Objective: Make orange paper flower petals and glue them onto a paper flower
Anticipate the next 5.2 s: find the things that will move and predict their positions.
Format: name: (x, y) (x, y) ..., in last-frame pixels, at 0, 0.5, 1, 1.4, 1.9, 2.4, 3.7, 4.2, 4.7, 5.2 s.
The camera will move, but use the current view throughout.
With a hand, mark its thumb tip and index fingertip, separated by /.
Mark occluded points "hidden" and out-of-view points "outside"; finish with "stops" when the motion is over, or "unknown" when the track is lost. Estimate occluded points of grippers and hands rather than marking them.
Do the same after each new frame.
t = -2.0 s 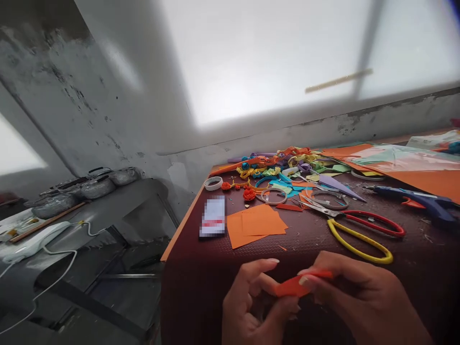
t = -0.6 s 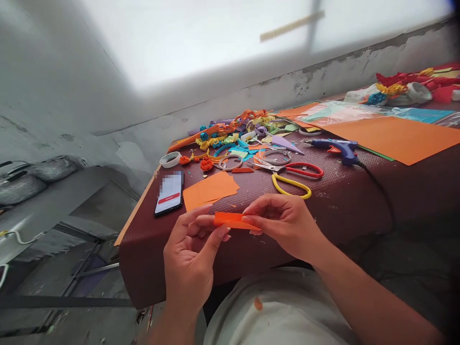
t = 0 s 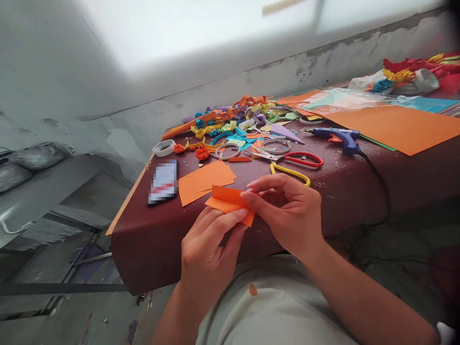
small folded orange paper petal: (230, 203) (225, 197) (215, 201) (222, 204) (225, 206) (226, 201) (232, 189) (242, 198) (253, 197) (253, 190)
left hand: (242, 226)/(254, 214) (241, 213)/(231, 216) (232, 206)/(187, 185) (232, 207)/(200, 182) (238, 206)/(204, 178) (244, 206)/(201, 174) (233, 203)/(242, 219) (239, 210)/(248, 230) (240, 211)/(244, 233) (239, 208)/(241, 231)
right hand: (244, 195)/(249, 190) (239, 199)/(247, 192) (230, 214)/(233, 198) (239, 207)/(236, 205) (240, 207)/(243, 209) (242, 200)/(248, 210) (241, 212)/(241, 233) (249, 220)/(251, 245) (256, 235)/(245, 234) (244, 229)/(264, 214)

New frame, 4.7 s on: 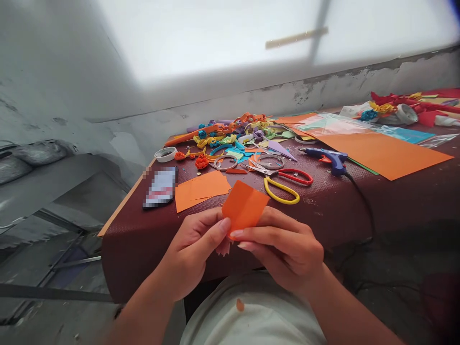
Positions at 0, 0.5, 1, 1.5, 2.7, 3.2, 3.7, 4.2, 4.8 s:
small folded orange paper petal: (244, 208) (244, 201) (243, 194) (240, 208) (231, 193) (231, 193) (225, 195) (221, 198) (237, 196)
left hand: (230, 220)/(233, 241) (230, 217)/(231, 240) (233, 212)/(233, 231) (225, 217)/(219, 236) (234, 215)/(231, 214) (237, 209)/(228, 214) (236, 207)/(194, 180) (230, 208)/(194, 180) (224, 201)/(227, 220)
right hand: (244, 243)/(233, 241) (233, 237)/(252, 225) (232, 223)/(251, 214) (249, 208)/(261, 178) (238, 212)/(239, 209) (238, 206)/(243, 208) (235, 204)/(252, 186) (248, 193)/(256, 177) (246, 209)/(244, 202)

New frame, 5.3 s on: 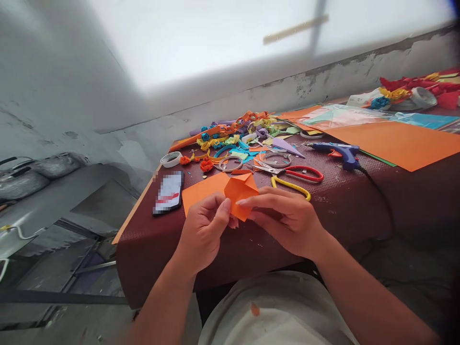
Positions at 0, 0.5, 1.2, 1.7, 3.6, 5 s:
small folded orange paper petal: (241, 195) (243, 190) (242, 191) (240, 210) (218, 202) (221, 201)
left hand: (233, 197)/(234, 217) (236, 205)/(239, 224) (235, 206)/(237, 225) (233, 231)/(230, 216) (214, 207)/(215, 209) (212, 205)/(212, 205)
right hand: (251, 214)/(238, 209) (241, 213)/(252, 207) (243, 207)/(262, 195) (241, 210)/(244, 205) (229, 207)/(222, 207) (229, 199)/(231, 202)

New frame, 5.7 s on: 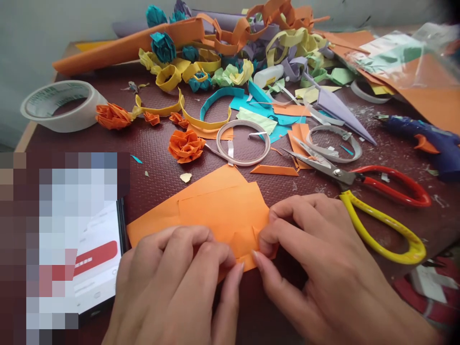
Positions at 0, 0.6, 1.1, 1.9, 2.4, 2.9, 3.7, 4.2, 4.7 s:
small folded orange paper petal: (246, 249) (244, 249) (240, 248) (243, 242) outside (254, 295) (246, 291) (247, 281) (245, 281)
left hand: (223, 264)/(227, 265) (218, 269)/(234, 251) (244, 316)/(240, 270) (248, 320)/(242, 273) unknown
right hand: (263, 249)/(270, 259) (262, 248)/(268, 261) (262, 245)/(268, 260) (256, 246)/(242, 221) (313, 341)/(320, 276) (285, 308)/(260, 305) (273, 312)/(260, 304) (266, 280)/(269, 299) (261, 267)/(267, 282)

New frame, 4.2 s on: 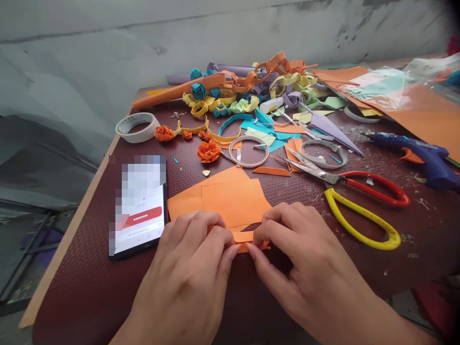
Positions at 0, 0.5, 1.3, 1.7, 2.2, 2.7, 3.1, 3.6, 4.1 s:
small folded orange paper petal: (242, 241) (241, 242) (240, 240) (239, 241) (244, 241) (240, 243) (243, 247) (245, 270) (349, 106)
left hand: (226, 244)/(235, 251) (224, 241)/(230, 248) (224, 279)/(240, 253) (224, 278)/(238, 251) (229, 270)/(238, 253) (227, 228)/(225, 243) (232, 255)/(240, 262) (232, 288)/(242, 294) (347, 126)/(335, 133)
right hand: (256, 241)/(258, 256) (254, 235)/(259, 248) (275, 269)/(253, 253) (265, 278)/(252, 246) (260, 256)/(252, 258) (249, 230)/(256, 241) (258, 238)/(256, 247) (261, 264)/(257, 279) (362, 119)/(362, 125)

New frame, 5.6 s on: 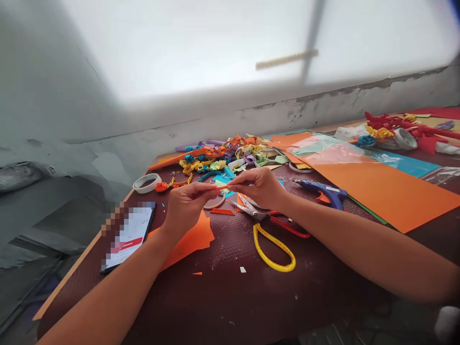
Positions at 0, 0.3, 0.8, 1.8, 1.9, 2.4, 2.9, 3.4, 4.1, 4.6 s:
small folded orange paper petal: (224, 188) (223, 188) (221, 193) (220, 197) (222, 201) (225, 196) (224, 196) (225, 196) hidden hidden
flat orange paper square: (192, 236) (192, 236) (192, 236) (192, 236) (192, 236) (192, 236) (192, 236) (192, 236) (186, 240) (199, 215)
left hand: (220, 192)/(219, 189) (225, 194)/(222, 191) (223, 196)/(220, 192) (230, 201)/(223, 192) (232, 203)/(222, 196) (224, 199)/(225, 198) (226, 201)/(227, 198) (221, 200)/(227, 201) (188, 241)/(182, 228) (200, 207)/(203, 215)
right hand: (226, 191)/(227, 187) (226, 191)/(226, 187) (223, 199)/(227, 195) (222, 200)/(216, 189) (221, 205)/(216, 201) (222, 204)/(219, 191) (221, 200)/(224, 197) (226, 192)/(231, 197) (259, 233)/(283, 234) (218, 204)/(205, 212)

